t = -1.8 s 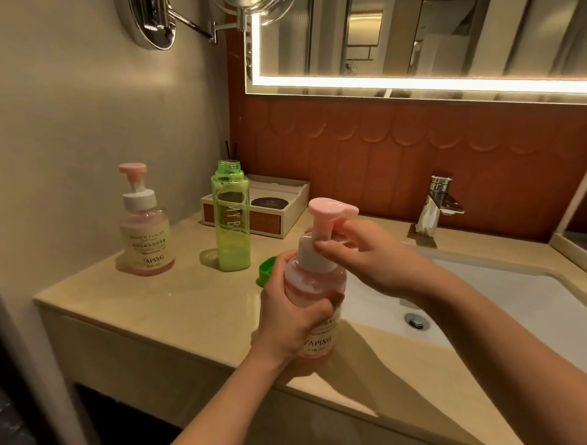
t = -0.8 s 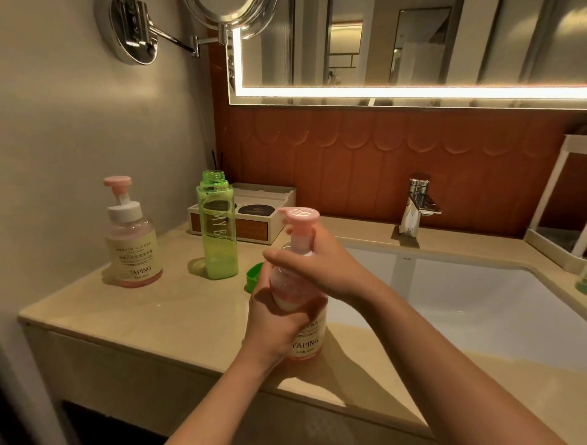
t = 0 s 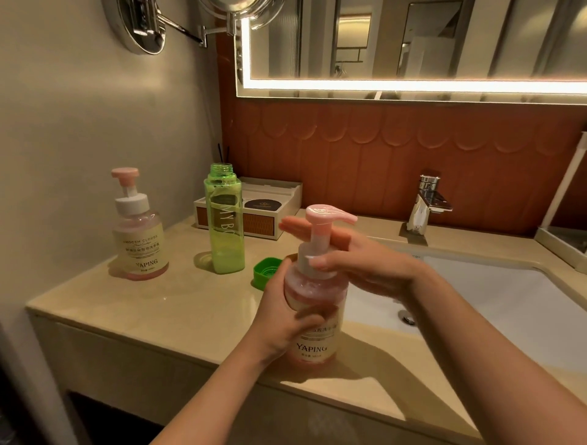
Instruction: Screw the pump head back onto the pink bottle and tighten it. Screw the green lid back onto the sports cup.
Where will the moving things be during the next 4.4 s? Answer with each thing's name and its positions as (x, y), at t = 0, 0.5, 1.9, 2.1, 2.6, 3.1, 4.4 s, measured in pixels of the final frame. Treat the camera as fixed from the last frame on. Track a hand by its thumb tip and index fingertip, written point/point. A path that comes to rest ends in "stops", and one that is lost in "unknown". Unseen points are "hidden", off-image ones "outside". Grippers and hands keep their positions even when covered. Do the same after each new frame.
pink soap bottle: (315, 317) (319, 325) (183, 249) (190, 239) stops
pink and white pump head: (320, 238) (326, 240) (172, 194) (181, 189) (183, 182) stops
green cup lid: (267, 273) (267, 273) (267, 273) (262, 269) (276, 247) (301, 193) (273, 187)
translucent green sports cup: (225, 221) (225, 221) (225, 221) (225, 221) (225, 221) (243, 229) (278, 259)
left hand: (342, 319)/(318, 266) (342, 326)/(320, 269) (196, 238)/(154, 219) (200, 231)/(154, 216) (236, 196)/(197, 169) (269, 197)/(232, 176) (317, 227)/(281, 204)
right hand: (301, 268)/(280, 222) (286, 266)/(294, 250) (260, 282)/(276, 248) (252, 283)/(275, 245) (267, 259)/(285, 218) (286, 206)/(297, 175) (244, 178)/(262, 186)

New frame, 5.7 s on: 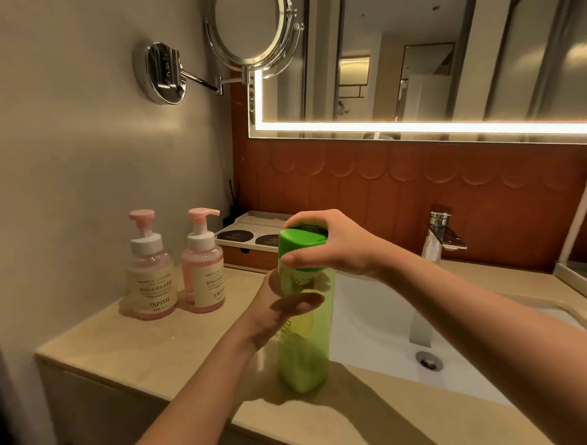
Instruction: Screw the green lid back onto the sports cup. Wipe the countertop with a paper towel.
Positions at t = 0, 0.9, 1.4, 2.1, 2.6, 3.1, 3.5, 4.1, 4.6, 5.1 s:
green cup lid: (303, 244) (255, 222) (249, 209) stops
translucent green sports cup: (305, 320) (257, 277) (252, 256) (248, 258) stops
left hand: (324, 311)/(331, 281) (274, 257)/(252, 231) (264, 247)/(236, 232) (307, 269)/(289, 235) outside outside outside outside outside outside
right hand: (276, 258)/(276, 237) (244, 230)/(251, 202) (245, 223)/(257, 183) (366, 284)/(357, 268) outside outside outside outside outside outside

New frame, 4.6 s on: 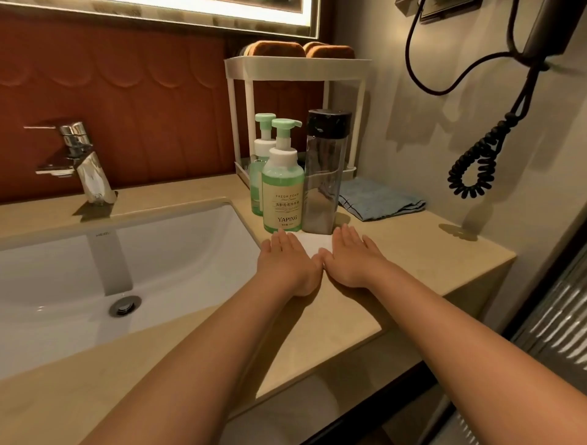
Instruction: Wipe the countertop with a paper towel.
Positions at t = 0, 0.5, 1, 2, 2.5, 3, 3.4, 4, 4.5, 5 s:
white paper towel: (315, 246) (304, 260) outside hidden hidden hidden hidden hidden outside (428, 418)
left hand: (317, 249)/(289, 229) (310, 263)/(289, 237) (190, 420)/(153, 344) outside unknown
right hand: (319, 247)/(336, 226) (315, 260)/(320, 233) (190, 371)/(192, 312) outside unknown

